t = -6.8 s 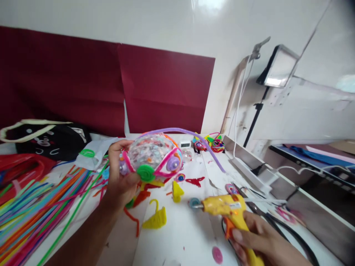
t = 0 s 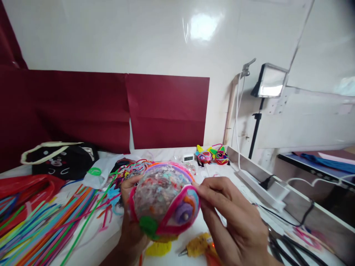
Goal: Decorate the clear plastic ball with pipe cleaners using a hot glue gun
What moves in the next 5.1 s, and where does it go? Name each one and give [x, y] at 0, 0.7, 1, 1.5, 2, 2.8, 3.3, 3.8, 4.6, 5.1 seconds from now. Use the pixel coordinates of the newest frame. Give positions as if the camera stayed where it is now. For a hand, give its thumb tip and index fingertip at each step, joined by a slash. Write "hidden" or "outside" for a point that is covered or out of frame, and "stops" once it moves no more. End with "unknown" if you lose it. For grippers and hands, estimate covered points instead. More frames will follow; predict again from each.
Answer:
clear plastic ball decorated with pipe cleaners: [165, 201] [168, 192] [171, 193] [174, 194] [175, 194] [178, 195] [185, 201] [195, 210] [197, 219] [191, 213]
purple pipe cleaner: [179, 167] [164, 166] [164, 170] [168, 174] [170, 174] [172, 177] [180, 183] [189, 193] [192, 202] [185, 199]
left hand: [150, 219]/[147, 179] [178, 214]/[148, 186] [184, 219]/[152, 189] [189, 221]/[154, 188] [188, 222]/[155, 189] [159, 194]/[160, 196] [168, 194]/[162, 198] [181, 207]/[179, 187] [185, 220]/[186, 192] [181, 213]/[180, 190]
right hand: [207, 208]/[192, 193] [179, 217]/[190, 173] [175, 211]/[189, 172] [180, 207]/[192, 174] [181, 207]/[192, 175] [184, 210]/[194, 176] [192, 219]/[202, 182] [205, 226]/[210, 188] [209, 235]/[208, 196] [203, 227]/[203, 194]

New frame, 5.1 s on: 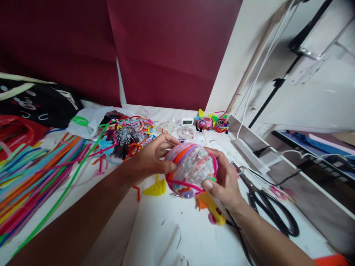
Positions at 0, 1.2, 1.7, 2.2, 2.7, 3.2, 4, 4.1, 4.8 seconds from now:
clear plastic ball decorated with pipe cleaners: [190, 169] [183, 155] [185, 156] [189, 159] [191, 163] [190, 162] [187, 156] [187, 156] [185, 162]
purple pipe cleaner: [184, 156] [179, 143] [181, 144] [186, 148] [189, 153] [189, 154] [185, 146] [185, 146] [180, 153]
left hand: [180, 168]/[178, 147] [176, 154]/[170, 138] [175, 159]/[171, 138] [174, 171]/[174, 137] [174, 180]/[176, 138] [175, 178]/[176, 138] [176, 167]/[174, 137] [177, 167]/[174, 137] [172, 176]/[177, 133]
right hand: [203, 182]/[204, 153] [196, 161]/[193, 138] [199, 167]/[197, 137] [201, 178]/[205, 136] [202, 186]/[209, 136] [202, 185]/[207, 138] [201, 173]/[202, 135] [201, 174]/[202, 135] [201, 179]/[197, 138]

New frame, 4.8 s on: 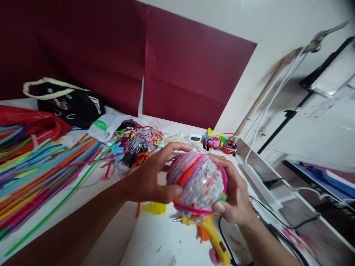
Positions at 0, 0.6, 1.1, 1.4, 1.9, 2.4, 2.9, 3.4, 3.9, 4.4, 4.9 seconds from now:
clear plastic ball decorated with pipe cleaners: [197, 184] [194, 198] [194, 200] [194, 198] [192, 185] [190, 170] [188, 163] [180, 153] [179, 152] [181, 155] [180, 152]
yellow hot glue gun: [206, 225] [206, 225] [206, 225] [206, 225] [206, 225] [206, 225] [203, 219] [226, 214] hidden [242, 137] [263, 143]
purple pipe cleaner: [193, 173] [185, 188] [186, 190] [186, 188] [182, 176] [177, 159] [175, 153] [166, 143] [166, 141] [169, 143] [166, 140]
left hand: [182, 196]/[191, 153] [176, 217]/[207, 163] [179, 222]/[207, 166] [174, 213]/[205, 165] [180, 202]/[196, 153] [179, 179]/[188, 142] [177, 170]/[181, 138] [168, 156]/[175, 131] [169, 154]/[175, 131] [173, 157]/[176, 133] [171, 152]/[175, 130]
right hand: [213, 206]/[211, 161] [212, 225]/[203, 167] [212, 224]/[203, 167] [213, 225]/[201, 166] [215, 201]/[204, 152] [226, 185]/[223, 188] [213, 239]/[216, 238] [236, 245]/[233, 233] [257, 156]/[249, 153] [224, 158]/[222, 149] [232, 163]/[237, 161]

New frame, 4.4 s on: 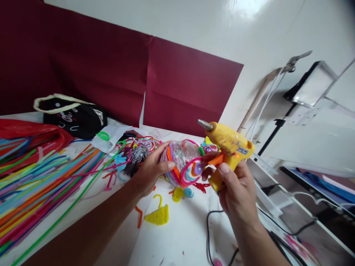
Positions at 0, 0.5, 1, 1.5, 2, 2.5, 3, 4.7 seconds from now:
clear plastic ball decorated with pipe cleaners: [183, 163] [182, 160] [181, 159] [176, 155] [177, 157] [177, 157] [176, 158] [174, 154]
yellow hot glue gun: [231, 146] [245, 151] [231, 157] [227, 175] [211, 192] [206, 191] [205, 193] [197, 195]
purple pipe cleaner: [172, 152] [170, 149] [168, 147] [167, 146] [170, 149] [170, 149] [168, 147] [163, 145]
left hand: [176, 164]/[178, 143] [174, 160]/[177, 140] [172, 156]/[177, 141] [173, 156]/[172, 136] [174, 159]/[171, 138] [171, 157]/[170, 139] [168, 152]/[169, 139] [162, 146]/[163, 137]
right hand: [221, 164]/[219, 156] [228, 168]/[232, 166] [213, 170]/[212, 176] [207, 179]/[213, 174] [199, 188]/[207, 183] [201, 180]/[204, 180] [199, 186]/[203, 183] [199, 201]/[202, 182]

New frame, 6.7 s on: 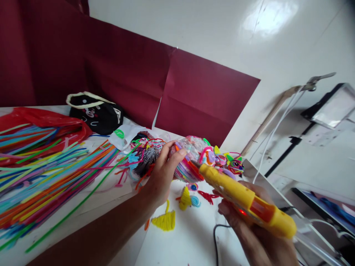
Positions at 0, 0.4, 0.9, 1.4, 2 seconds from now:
yellow hot glue gun: [241, 198] [246, 194] [247, 183] [218, 211] [205, 243]
left hand: [184, 148]/[181, 141] [184, 149]/[182, 142] [181, 145]/[178, 138] [184, 149]/[178, 139] [191, 154]/[184, 142]
right hand: [224, 208]/[225, 189] [227, 208]/[225, 190] [232, 200]/[229, 208] [213, 234]/[216, 238] [204, 261]/[206, 247]

